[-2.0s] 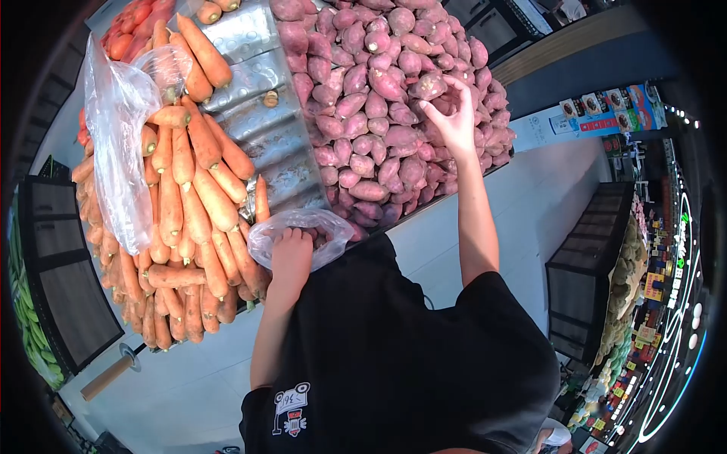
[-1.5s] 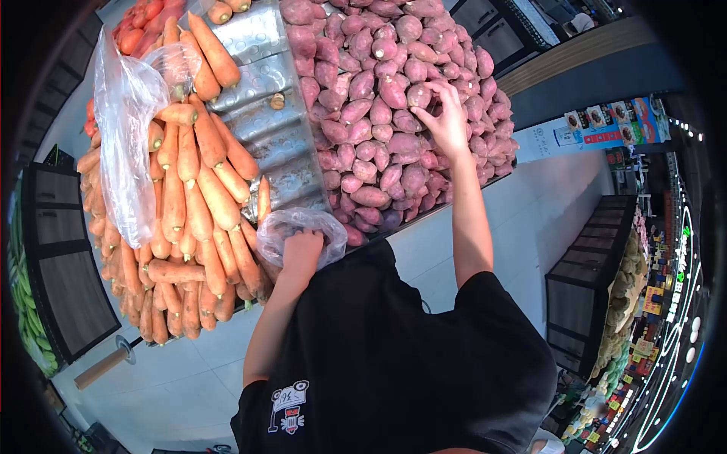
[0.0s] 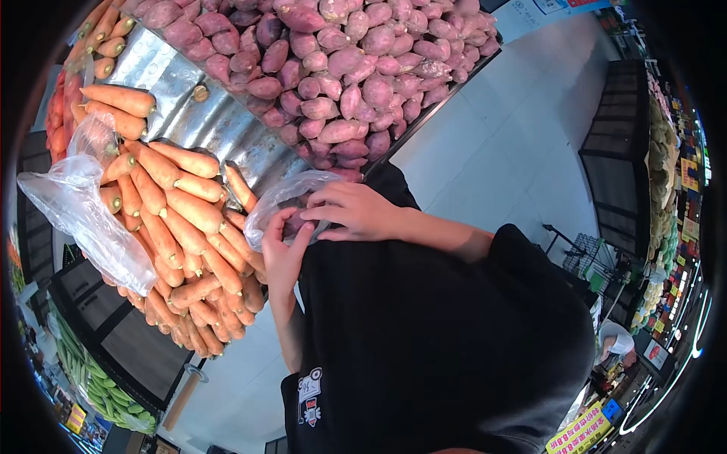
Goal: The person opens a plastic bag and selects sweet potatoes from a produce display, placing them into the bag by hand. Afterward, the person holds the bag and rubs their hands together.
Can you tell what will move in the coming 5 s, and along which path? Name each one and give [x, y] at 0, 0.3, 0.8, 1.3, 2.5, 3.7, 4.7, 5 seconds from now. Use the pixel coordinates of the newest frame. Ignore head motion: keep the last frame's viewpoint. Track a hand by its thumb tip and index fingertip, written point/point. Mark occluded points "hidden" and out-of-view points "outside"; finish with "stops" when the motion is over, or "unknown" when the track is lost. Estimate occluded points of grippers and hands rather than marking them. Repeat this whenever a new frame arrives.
clear plastic bag with rolled rim: [290, 207] [286, 209] [284, 219] [286, 219] [291, 213] [276, 221] [287, 209] [291, 207]
small purple sweet potato: [296, 224] [305, 217] [343, 152] [343, 152] [334, 158] hidden hidden hidden
small purple sweet potato: hidden hidden hidden hidden hidden [281, 229] [301, 151] [294, 156]
left hand: [309, 224]/[297, 209] [322, 215]/[308, 200] [304, 226]/[302, 224] [305, 210]/[306, 210] [317, 202]/[315, 206] [289, 226]/[293, 218] [301, 204]/[301, 204] [307, 199]/[305, 200]
right hand: [324, 238]/[305, 215] [329, 223]/[313, 205] [333, 178]/[329, 168] [332, 180]/[324, 168] [323, 187]/[319, 172] [305, 232]/[275, 222] [306, 161]/[298, 146] [308, 168]/[303, 148]

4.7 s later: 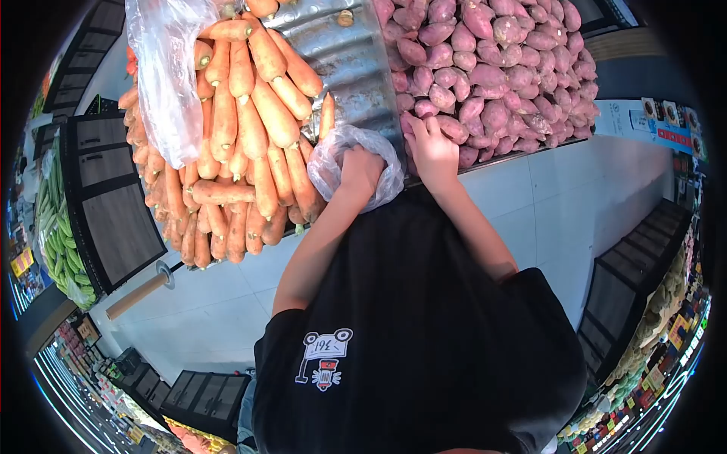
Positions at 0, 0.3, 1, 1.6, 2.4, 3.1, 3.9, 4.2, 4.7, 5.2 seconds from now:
oblong purple sweet potato: hidden hidden [361, 166] [416, 103] hidden hidden hidden hidden hidden hidden
purple sweet potato: hidden hidden hidden hidden hidden hidden [422, 22] outside hidden hidden
left hand: [371, 169]/[369, 169] [376, 167]/[373, 168] [372, 179]/[352, 158] [371, 172]/[361, 165] [387, 170]/[382, 168] [371, 184]/[365, 172] [373, 155]/[355, 143] [383, 198]/[367, 196] [387, 221]/[368, 219] [377, 205]/[369, 201]
right hand: [408, 134]/[410, 117] [415, 141]/[422, 122] [403, 164]/[402, 142] [420, 118]/[427, 94] [417, 122]/[414, 109] [413, 152]/[410, 133] [419, 38]/[434, 17] outside [355, 183]/[352, 179] [364, 186]/[360, 176]

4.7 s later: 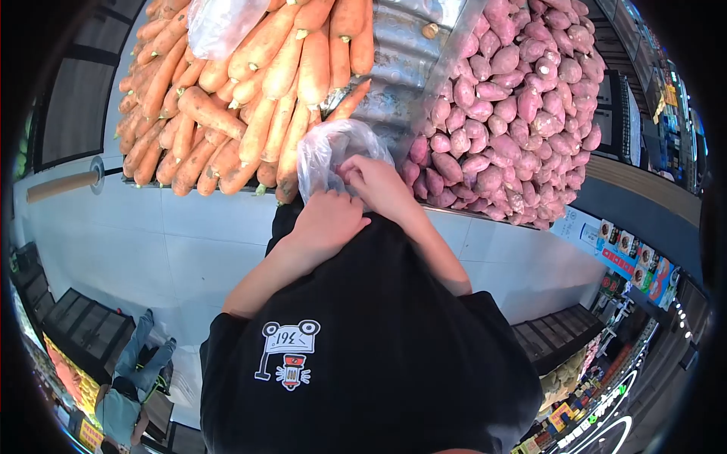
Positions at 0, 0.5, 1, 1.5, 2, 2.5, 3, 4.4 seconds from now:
clear plastic bag with rolled rim: [341, 161] [356, 166] [355, 166] [365, 156] [367, 154] [367, 154] [361, 159] [361, 159]
dark purple sweet potato: hidden hidden [385, 188] [485, 171] [532, 99] [503, 41] hidden hidden
left hand: [365, 223]/[347, 213] [364, 204]/[357, 197] [358, 198]/[356, 169] [372, 185]/[367, 159] [358, 166]/[344, 174] [356, 163]/[343, 171] [367, 137]/[350, 67] [335, 223]/[385, 136]
right hand: [350, 174]/[347, 169] [343, 179]/[343, 167] [382, 204]/[388, 182] [476, 181]/[500, 167] [521, 99]/[541, 102] [491, 41]/[514, 40] [410, 91]/[410, 62] [380, 139]/[403, 93]

